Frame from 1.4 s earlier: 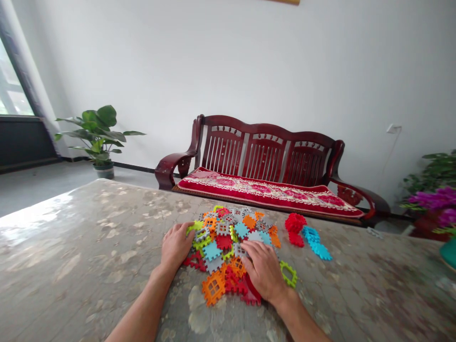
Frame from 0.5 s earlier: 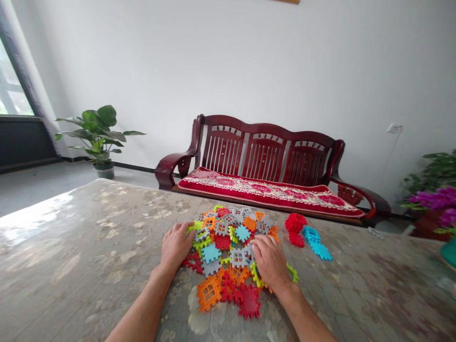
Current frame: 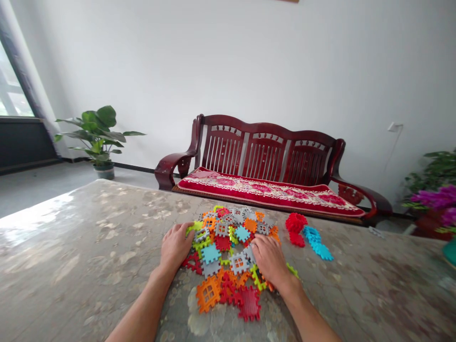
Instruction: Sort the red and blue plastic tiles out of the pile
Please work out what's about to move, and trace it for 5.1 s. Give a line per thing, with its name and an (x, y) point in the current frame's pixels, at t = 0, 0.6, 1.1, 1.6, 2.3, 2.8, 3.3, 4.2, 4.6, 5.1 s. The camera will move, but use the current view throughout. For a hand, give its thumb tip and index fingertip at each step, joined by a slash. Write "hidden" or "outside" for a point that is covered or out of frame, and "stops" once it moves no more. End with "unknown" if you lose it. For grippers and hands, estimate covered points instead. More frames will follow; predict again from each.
red open-frame plastic tile: hidden (251, 234) (258, 230) (254, 243) (262, 236) (267, 236) (271, 234) (269, 235) (273, 236) (292, 248)
right hand: (254, 243)/(250, 244) (259, 238)/(251, 233) (264, 243)/(258, 227) (265, 250)/(251, 238) (266, 243)/(261, 234) (263, 240)/(262, 236) (273, 240)/(268, 234) (273, 240)/(265, 235) (279, 236)/(272, 231) (296, 247)/(291, 241)

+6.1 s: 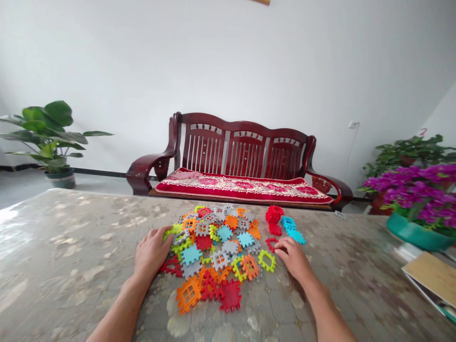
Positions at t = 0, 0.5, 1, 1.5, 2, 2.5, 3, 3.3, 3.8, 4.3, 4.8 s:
red open-frame plastic tile: (274, 244) (278, 232) (277, 209) stops
solid red square plastic tile: (229, 295) (229, 295) (229, 295) (229, 295) (229, 295) (229, 295) (232, 296) (230, 288) (234, 272) (247, 257) (242, 264)
right hand: (277, 249)/(275, 250) (280, 235)/(279, 235) (281, 210)/(280, 212) (278, 208)/(277, 209) (276, 212)/(279, 203) (247, 249)/(247, 246) (236, 318)/(225, 278) (237, 303)/(225, 277) (241, 265)/(239, 265) (251, 261)/(244, 251) (244, 270)/(239, 253)

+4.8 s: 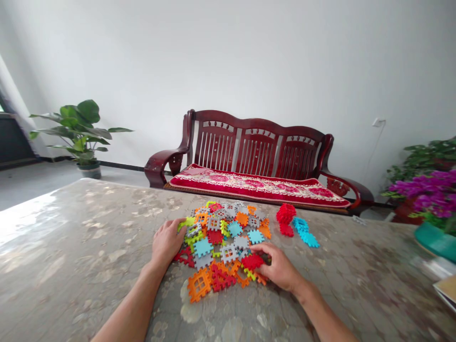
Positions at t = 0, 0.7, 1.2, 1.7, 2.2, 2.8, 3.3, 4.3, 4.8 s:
solid red square plastic tile: (252, 261) (251, 259) (265, 251) (263, 248) (273, 245) (273, 246) (290, 230) (285, 227) (285, 228)
right hand: (254, 268)/(249, 250) (253, 263)/(250, 253) (272, 253)/(258, 245) (261, 253)/(258, 248) (269, 247)/(268, 238) (270, 249)/(267, 239) (289, 234)/(289, 222) (293, 236)/(289, 235) (288, 239)/(284, 238)

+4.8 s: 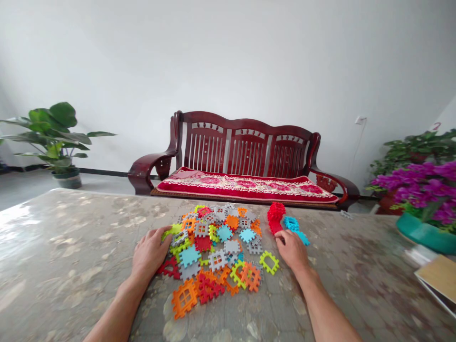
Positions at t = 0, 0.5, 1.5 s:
right hand: (279, 239)/(275, 238) (277, 239)/(272, 239) (244, 266)/(241, 253)

